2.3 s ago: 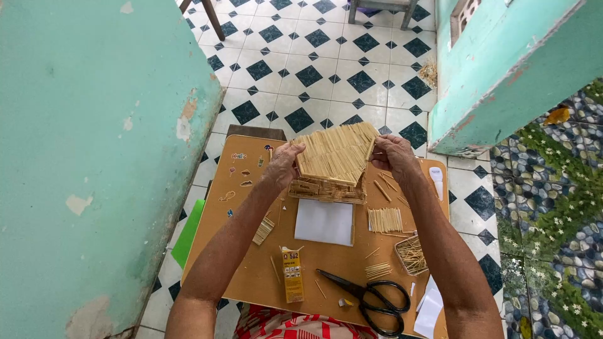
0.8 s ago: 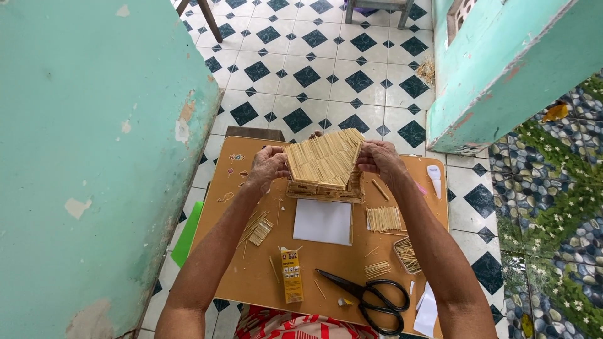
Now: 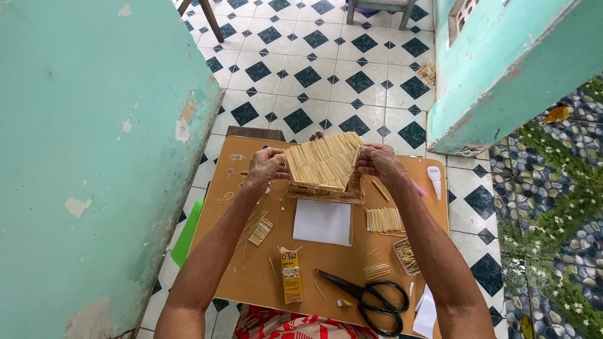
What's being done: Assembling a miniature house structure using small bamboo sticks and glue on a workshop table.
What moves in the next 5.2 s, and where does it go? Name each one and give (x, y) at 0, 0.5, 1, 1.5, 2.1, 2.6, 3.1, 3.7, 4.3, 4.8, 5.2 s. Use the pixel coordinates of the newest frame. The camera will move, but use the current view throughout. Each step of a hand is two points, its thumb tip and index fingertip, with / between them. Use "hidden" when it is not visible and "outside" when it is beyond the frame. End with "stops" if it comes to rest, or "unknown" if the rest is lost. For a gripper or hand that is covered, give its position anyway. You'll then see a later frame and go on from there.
pentagonal bamboo stick roof panel: (324, 161) (325, 162) (324, 161) (322, 162) (321, 162) (321, 162) (321, 161) (320, 160) (319, 140) (316, 134) (316, 132)
left hand: (286, 155)/(287, 153) (284, 157)/(284, 155) (284, 158)/(285, 158) (281, 161)/(281, 162) (280, 161)/(280, 162) (281, 162)/(281, 162) (281, 162)/(279, 160) (282, 162)/(280, 161) (277, 138)/(275, 135) (274, 131)/(273, 129) (273, 130)/(273, 128)
right hand: (361, 146)/(358, 148) (362, 147)/(358, 148) (360, 143)/(358, 151) (358, 142)/(355, 151) (358, 143)/(355, 151) (358, 146)/(355, 150) (356, 146)/(355, 148) (354, 147)/(354, 147) (359, 127)/(358, 127) (355, 120)/(355, 120) (355, 119)/(355, 117)

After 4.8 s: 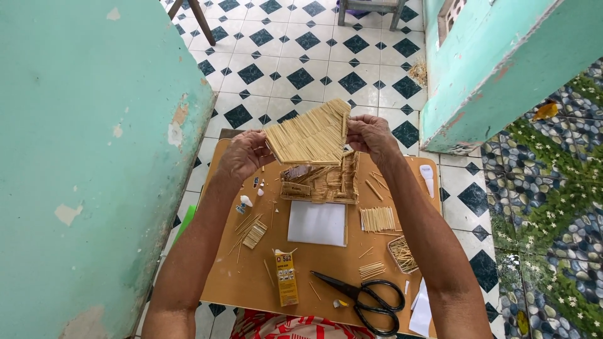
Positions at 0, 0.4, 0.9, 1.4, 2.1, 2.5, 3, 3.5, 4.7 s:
pentagonal bamboo stick roof panel: (309, 136) (309, 134) (312, 134) (311, 136) (310, 142) (311, 142) (313, 158) (305, 160) (315, 162)
left hand: (266, 133)/(266, 132) (265, 133)/(266, 130) (269, 132)/(269, 132) (271, 126)/(276, 129) (277, 143)/(275, 140) (274, 142)/(271, 139) (278, 156)/(277, 149) (270, 165)/(269, 153) (283, 155)/(281, 149)
right hand: (347, 121)/(348, 121) (347, 120)/(348, 118) (349, 120)/(350, 119) (349, 123)/(349, 122) (347, 128)/(348, 128) (348, 128)/(348, 127) (349, 146)/(348, 145) (343, 145)/(343, 144) (345, 151)/(350, 153)

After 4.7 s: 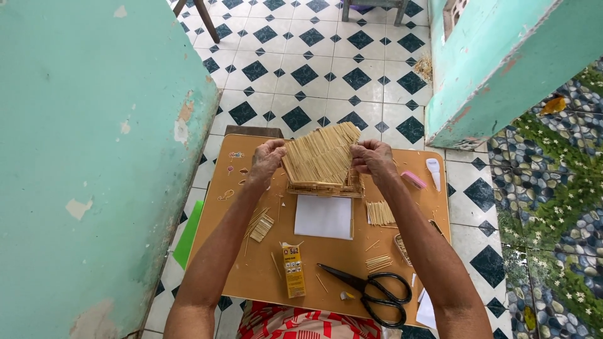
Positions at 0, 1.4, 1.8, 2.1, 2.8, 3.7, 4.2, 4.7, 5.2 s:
left hand: (289, 148)/(287, 142) (292, 146)/(291, 142) (289, 150)/(288, 147) (289, 151)/(288, 147) (289, 153)/(288, 148) (285, 153)/(283, 149) (286, 142)/(296, 134) (335, 154)/(342, 148) (340, 155)/(347, 153)
right hand: (350, 144)/(356, 146) (350, 147)/(357, 150) (350, 148)/(356, 150) (349, 149)/(356, 151) (358, 149)/(355, 152) (363, 149)/(359, 150) (363, 152)/(359, 152) stops

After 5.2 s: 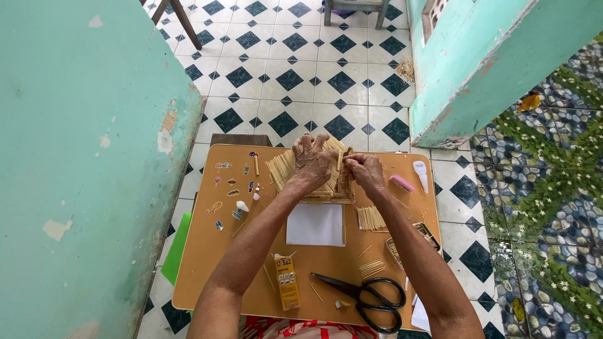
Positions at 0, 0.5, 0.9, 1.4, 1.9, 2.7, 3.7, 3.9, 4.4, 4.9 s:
narrow bamboo stick strip: (256, 166) (256, 166) (256, 166) (256, 166) (256, 166) (252, 161) (288, 159) (299, 158) (327, 178) (337, 178)
left hand: (328, 162)/(335, 160) (328, 163)/(336, 160) (329, 163)/(336, 158) (330, 162)/(336, 160) (312, 152)/(321, 151) (254, 165)/(255, 167) (267, 148)/(264, 149) (297, 159)/(296, 161) (324, 182)/(323, 182) (335, 168)/(331, 170)
right hand: (349, 161)/(344, 158) (349, 160)/(344, 157) (349, 160)/(344, 158) (349, 162)/(345, 160) (351, 162)/(347, 160) (358, 160)/(354, 159) (352, 162)/(346, 160) (323, 179)/(325, 158) (321, 199)/(328, 161) (341, 169)/(341, 150)

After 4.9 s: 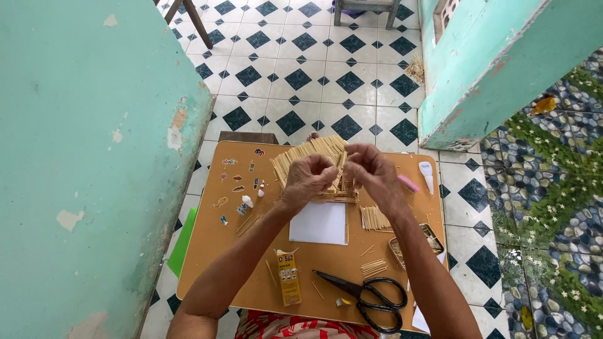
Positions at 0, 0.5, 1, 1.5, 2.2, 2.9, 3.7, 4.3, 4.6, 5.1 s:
right hand: (345, 167)/(346, 148) (347, 159)/(346, 162) (348, 174)/(342, 173) (354, 171)/(351, 167) (350, 177)/(348, 175) stops

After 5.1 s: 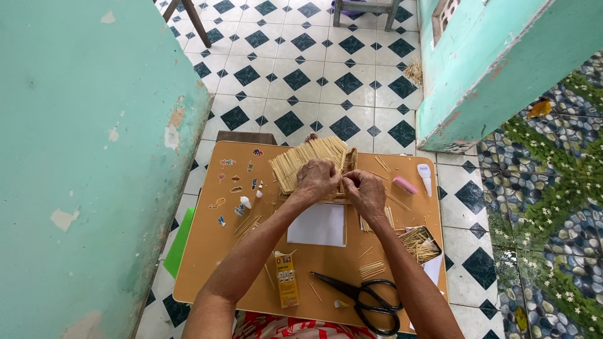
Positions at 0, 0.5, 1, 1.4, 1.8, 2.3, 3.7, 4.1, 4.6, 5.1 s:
left hand: (340, 176)/(337, 179) (339, 177)/(337, 180) (340, 176)/(335, 181) (340, 176)/(335, 181) (338, 177)/(335, 182) (334, 170)/(340, 169) (337, 168)/(340, 167) (337, 166)/(339, 165) (318, 165)/(323, 163) (315, 201)/(320, 195)
right hand: (345, 179)/(342, 177) (344, 179)/(341, 178) (344, 179)/(342, 176) (345, 179)/(342, 176) (345, 180)/(342, 177) (350, 172)/(347, 168) (347, 170)/(344, 166) (348, 171)/(345, 166) (359, 172)/(356, 166) (351, 175)/(346, 171)

